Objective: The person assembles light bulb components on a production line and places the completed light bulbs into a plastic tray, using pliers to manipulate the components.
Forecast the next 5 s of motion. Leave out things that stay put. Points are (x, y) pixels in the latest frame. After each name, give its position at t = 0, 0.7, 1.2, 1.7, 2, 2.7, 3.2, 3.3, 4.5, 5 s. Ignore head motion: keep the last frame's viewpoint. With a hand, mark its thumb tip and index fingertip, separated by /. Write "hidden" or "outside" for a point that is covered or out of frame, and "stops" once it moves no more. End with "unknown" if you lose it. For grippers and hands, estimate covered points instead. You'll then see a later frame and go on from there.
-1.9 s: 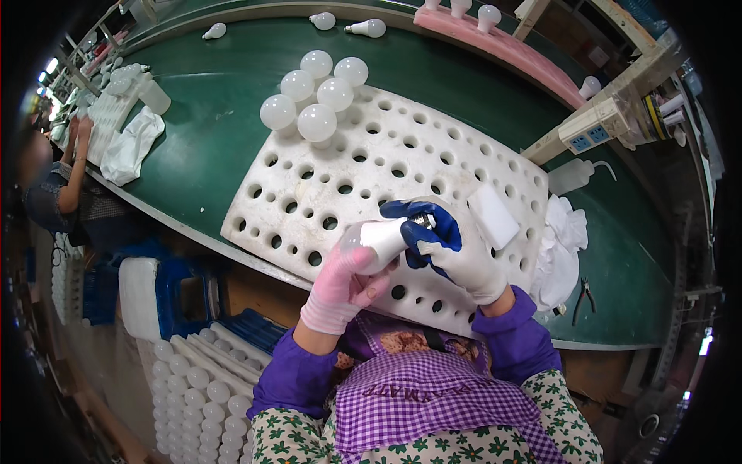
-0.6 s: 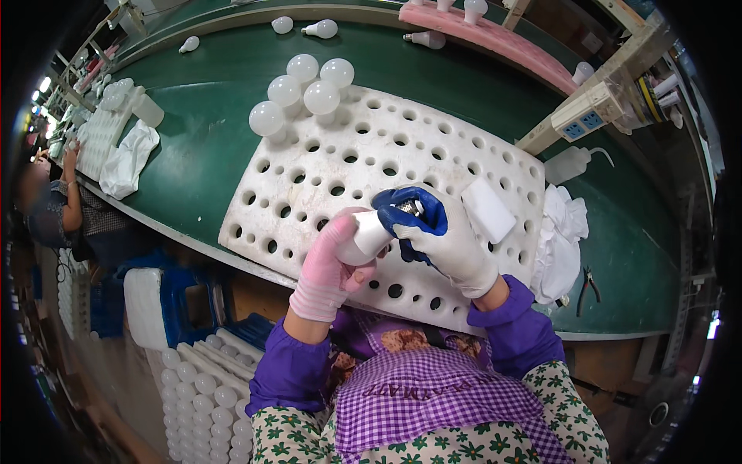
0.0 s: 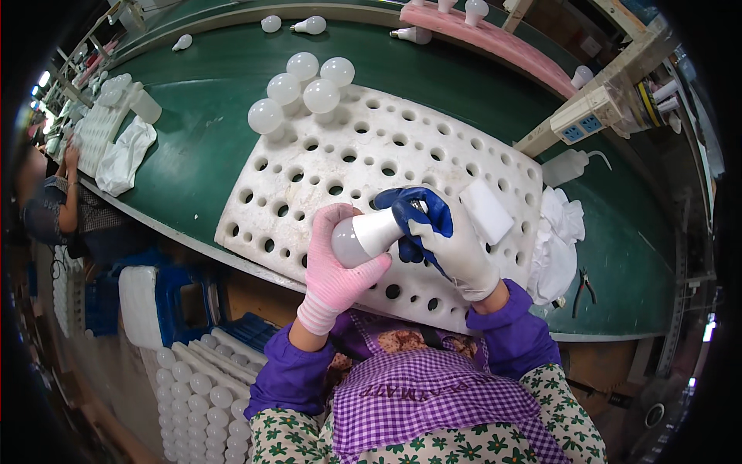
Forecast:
white LED bulb: (371, 233) (374, 227) (372, 213) (350, 210) (385, 135) (379, 28) stops
white LED bulb: (267, 116) (267, 116) (267, 116) (267, 116) (267, 116) (319, 198) (321, 220) (317, 221) (313, 228) (321, 202)
left hand: (385, 259)/(354, 214) (331, 221)/(380, 227) (331, 215)/(387, 228) (373, 247)/(335, 208) (326, 168)/(310, 154) (331, 228)/(286, 184) (335, 240)/(314, 205) (326, 239)/(317, 208) (300, 209)/(320, 202) (334, 231)/(325, 197)
right hand: (401, 217)/(387, 204) (379, 226)/(376, 190) (407, 180)/(381, 183) (388, 191)/(374, 190) (422, 153)/(419, 133) (386, 156)/(339, 174) (348, 214)/(339, 194) (348, 223)/(339, 196) (342, 238)/(344, 204) (356, 209)/(347, 184)

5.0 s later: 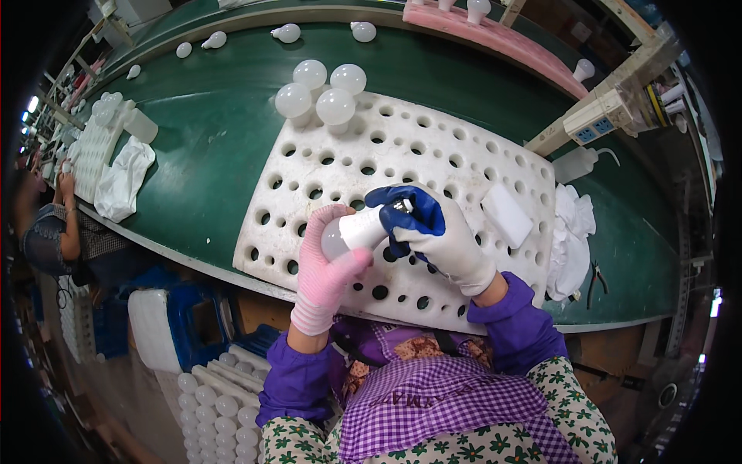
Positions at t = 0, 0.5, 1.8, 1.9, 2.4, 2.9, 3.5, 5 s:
white LED bulb: (361, 230) (419, 134) (329, 30) stops
white LED bulb: (335, 108) (335, 108) (374, 233) (378, 230) (370, 229) (376, 221) (442, 77) (323, 19)
white LED bulb: (293, 101) (293, 101) (293, 101) (293, 101) (293, 101) (293, 101) (294, 100) (382, 230)
left hand: (364, 250)/(349, 214) (355, 177)/(344, 169) (331, 227)/(386, 229) (341, 241)/(378, 226) (384, 251)/(344, 206) (389, 251)/(361, 204) (312, 111)/(289, 90) (346, 249)/(362, 221)
right hand: (387, 228)/(374, 201) (419, 166)/(433, 127) (375, 241)/(367, 206) (378, 238)/(369, 203) (397, 199)/(385, 200) (406, 211)/(388, 188) (434, 159)/(445, 122) (391, 237)/(376, 200)

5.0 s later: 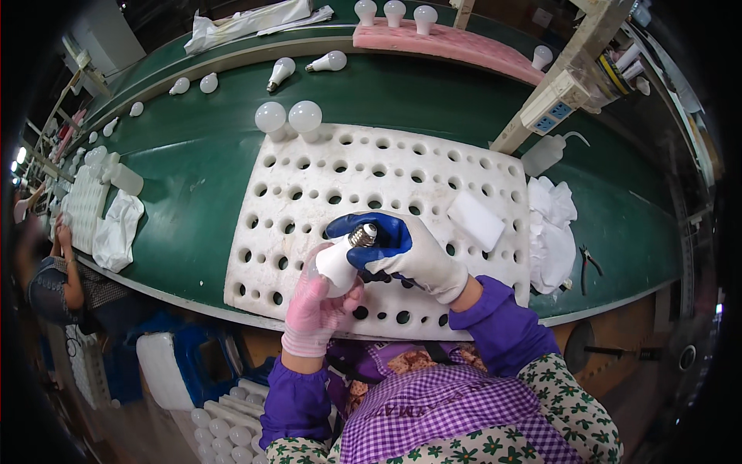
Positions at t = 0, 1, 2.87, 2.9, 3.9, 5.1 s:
white LED bulb: (342, 258) (362, 165) (291, 86) stops
white LED bulb: (305, 118) (305, 118) (341, 259) (341, 261) (331, 285) (366, 275)
left hand: (319, 277)/(334, 249) (317, 185)/(325, 198) (339, 271)/(335, 243) (346, 275)/(330, 243) (310, 257)/(324, 252) (358, 293)/(351, 258)
right hand: (355, 262)/(339, 229) (389, 200)/(388, 163) (358, 249)/(354, 236) (360, 245)/(355, 234) (373, 305)/(351, 270) (392, 272)/(376, 241)

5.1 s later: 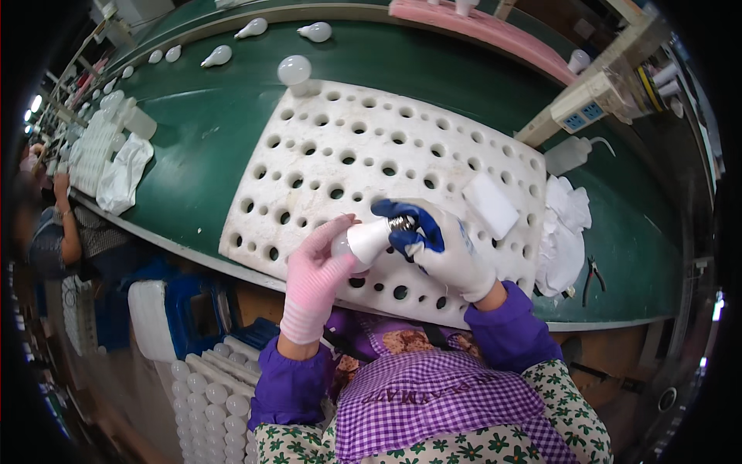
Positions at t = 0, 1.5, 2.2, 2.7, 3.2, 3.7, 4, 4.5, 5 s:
white LED bulb: (366, 240) (384, 240) (376, 242) (377, 235) (372, 241) (374, 238) (368, 239) (371, 228) (364, 242)
white sponge block: (492, 205) (426, 201) (421, 208) (422, 200) hidden hidden hidden hidden (408, 206)
left hand: (355, 260)/(354, 223) (390, 267)/(359, 226) (386, 265)/(355, 225) (385, 262)/(357, 221) (386, 260)/(356, 220) (387, 257)/(358, 217) (384, 254)/(353, 214) (382, 253)/(350, 215) (386, 258)/(348, 221)
right hand: (394, 242)/(382, 208) (421, 243)/(405, 208) (423, 243)/(403, 210) (425, 230)/(408, 200) (409, 256)/(396, 219) (408, 247)/(389, 210) (411, 250)/(389, 215) (431, 209)/(421, 173) (412, 248)/(392, 215)

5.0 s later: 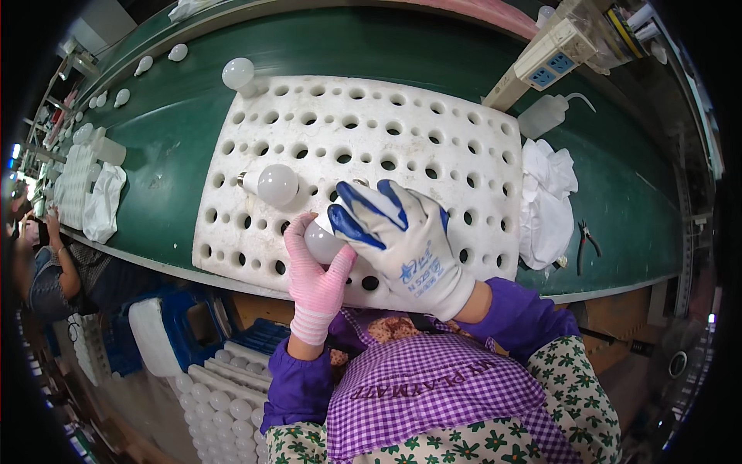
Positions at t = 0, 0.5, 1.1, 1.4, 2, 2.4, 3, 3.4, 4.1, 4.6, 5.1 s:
white LED bulb: (327, 234) (335, 232) (319, 225) (327, 242) (336, 230) (332, 240) (333, 236) (345, 227) (368, 229) (359, 226) (356, 217)
white sponge block: (357, 193) hidden hidden hidden hidden hidden (349, 181) (371, 188) (407, 200) hidden hidden
left hand: (351, 248)/(309, 215) (360, 245)/(318, 212) (311, 232)/(314, 218) (312, 229)/(329, 221) (311, 227)/(332, 222) (306, 223)/(336, 222) (298, 224)/(350, 214) (307, 228)/(350, 220) (368, 263)/(344, 217) (372, 249)/(322, 210) (355, 232)/(331, 206)
right hand: (374, 235)/(347, 203) (377, 233)/(350, 198) (391, 193)/(362, 155) (375, 222)/(342, 195) (376, 225)/(346, 193) (369, 221)/(337, 200) (371, 224)/(338, 201) (393, 208)/(364, 172) (388, 227)/(369, 165) (412, 209)/(389, 171) (419, 185)/(414, 146)

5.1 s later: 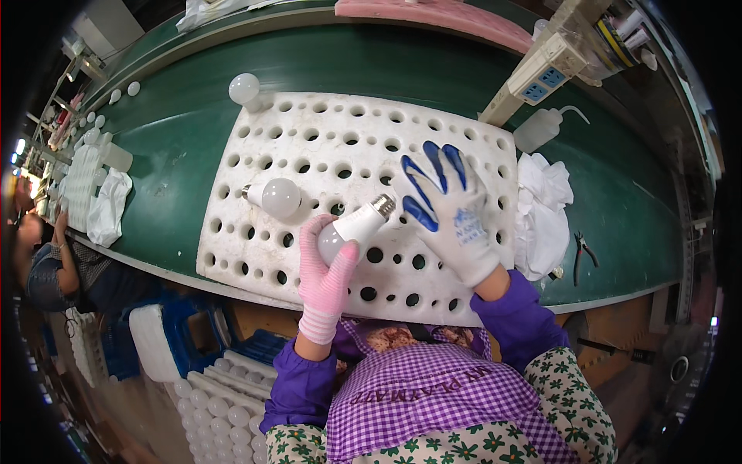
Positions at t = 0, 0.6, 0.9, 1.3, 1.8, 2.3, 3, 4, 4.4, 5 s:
white LED bulb: (354, 230) (394, 66) (403, 9) stops
white LED bulb: (243, 89) (243, 89) (243, 89) (252, 86) (351, 150) (356, 238) (370, 236) (378, 259) (377, 250) (407, 35)
left hand: (354, 244)/(331, 219) (312, 221)/(288, 198) (286, 197)/(258, 177) (269, 101)/(239, 75) (360, 176)/(300, 125) (355, 239)/(351, 216) (305, 218)/(379, 223) (358, 258)/(380, 242) (359, 243)/(380, 234) (291, 202)/(266, 177)
right hand: (417, 200)/(412, 162) (438, 147)/(432, 119) (448, 210)/(444, 178) (501, 244)/(502, 210) (439, 194)/(409, 178) (386, 237)/(370, 208) (417, 199)/(382, 195) (380, 253)/(375, 228) (370, 248)/(374, 219) (490, 188)/(495, 161)

